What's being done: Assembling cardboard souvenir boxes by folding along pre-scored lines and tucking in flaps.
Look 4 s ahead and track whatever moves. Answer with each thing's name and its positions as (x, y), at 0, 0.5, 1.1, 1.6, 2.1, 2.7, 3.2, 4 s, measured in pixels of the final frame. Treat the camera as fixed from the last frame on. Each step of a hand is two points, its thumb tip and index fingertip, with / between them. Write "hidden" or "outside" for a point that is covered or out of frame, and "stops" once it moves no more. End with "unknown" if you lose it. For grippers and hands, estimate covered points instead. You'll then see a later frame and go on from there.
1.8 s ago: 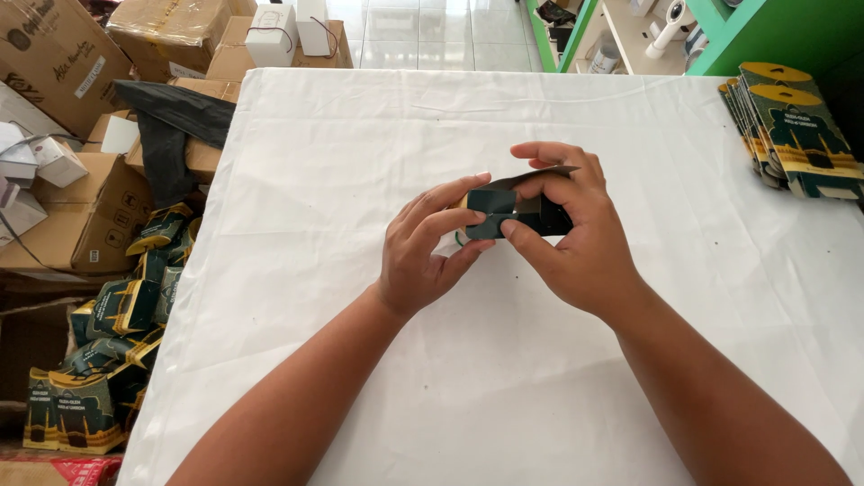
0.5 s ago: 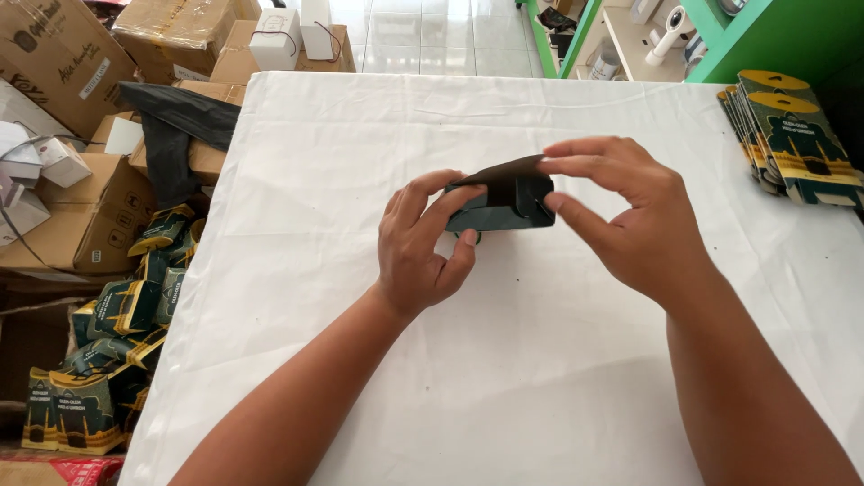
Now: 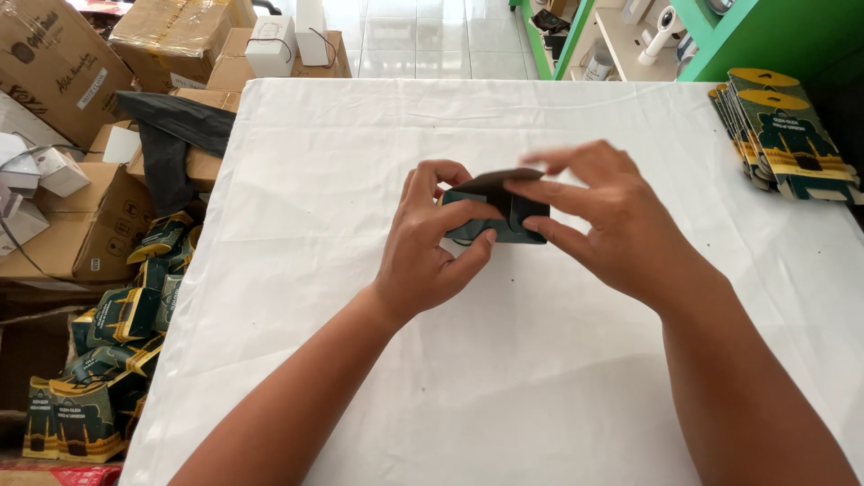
green and yellow cardboard souvenir box: (497, 212) (498, 213) (496, 212) (493, 215) (486, 199) (478, 224) (485, 237) (486, 230)
green handle cord: hidden hidden hidden hidden hidden (468, 281) (462, 283) (446, 239)
left hand: (489, 229)/(499, 216) (485, 234)/(498, 226) (488, 231)/(499, 223) (506, 236)/(507, 223) (490, 215)/(492, 222) (467, 247)/(459, 203) (463, 219)/(448, 194) (499, 285)/(475, 231)
right hand: (532, 222)/(511, 184) (528, 211)/(532, 203) (525, 211)/(527, 200) (508, 215)/(498, 201) (507, 235)/(512, 199) (522, 238)/(533, 203) (511, 263)/(506, 195) (511, 264)/(502, 166)

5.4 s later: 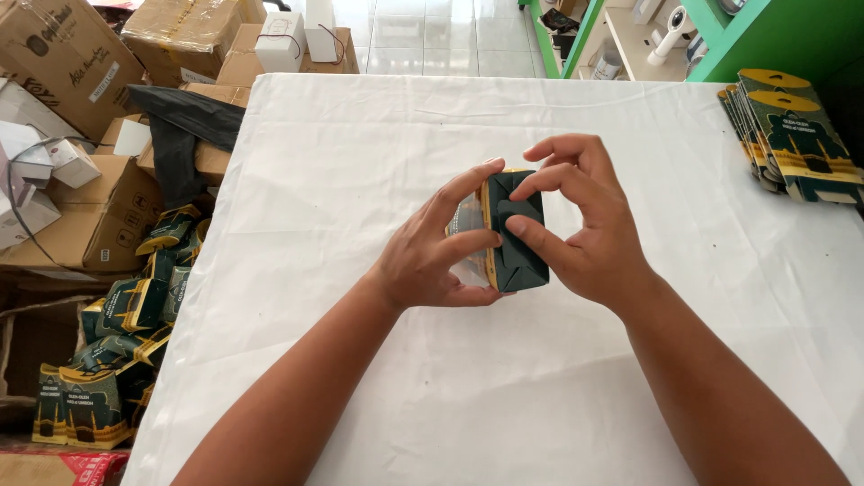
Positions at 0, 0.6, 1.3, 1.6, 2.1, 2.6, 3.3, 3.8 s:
green and yellow cardboard souvenir box: (502, 231) (504, 233) (500, 225) (494, 224) (499, 195) (507, 205) (504, 218) (492, 182)
green handle cord: hidden hidden hidden hidden (473, 245) (475, 254) (478, 267) (467, 264)
left hand: (515, 282)/(497, 238) (510, 277)/(487, 245) (518, 291)/(486, 231) (521, 289)/(488, 231) (486, 219)/(448, 168) (493, 238)/(441, 179) (485, 231)/(486, 210) (445, 197)/(419, 144)
right hand: (514, 216)/(519, 199) (531, 198)/(542, 189) (527, 214)/(509, 194) (511, 223)/(500, 187) (525, 226)/(542, 136) (525, 241)/(592, 119) (537, 246)/(539, 212) (519, 262)/(524, 145)

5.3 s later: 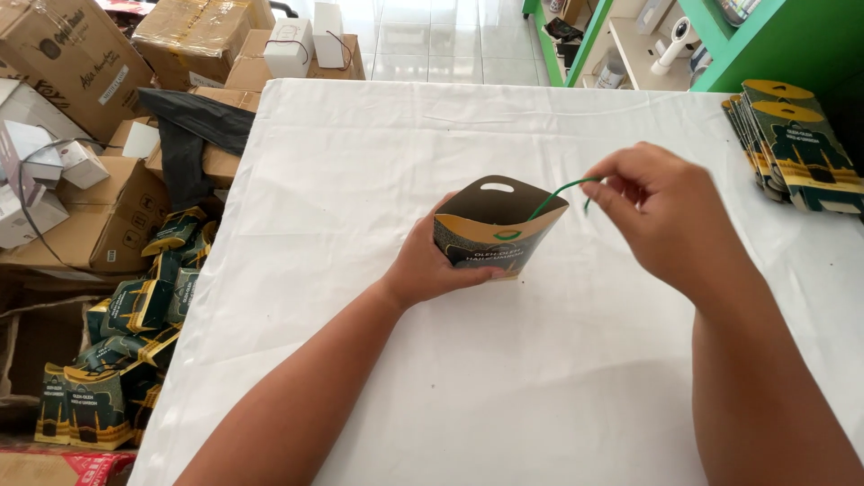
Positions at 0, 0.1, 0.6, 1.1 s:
green handle cord: (556, 193) (560, 198) (511, 221) (504, 216)
right hand: (590, 187)/(586, 191) (590, 178)/(583, 176) (563, 220)/(526, 181) (521, 237)/(529, 224)

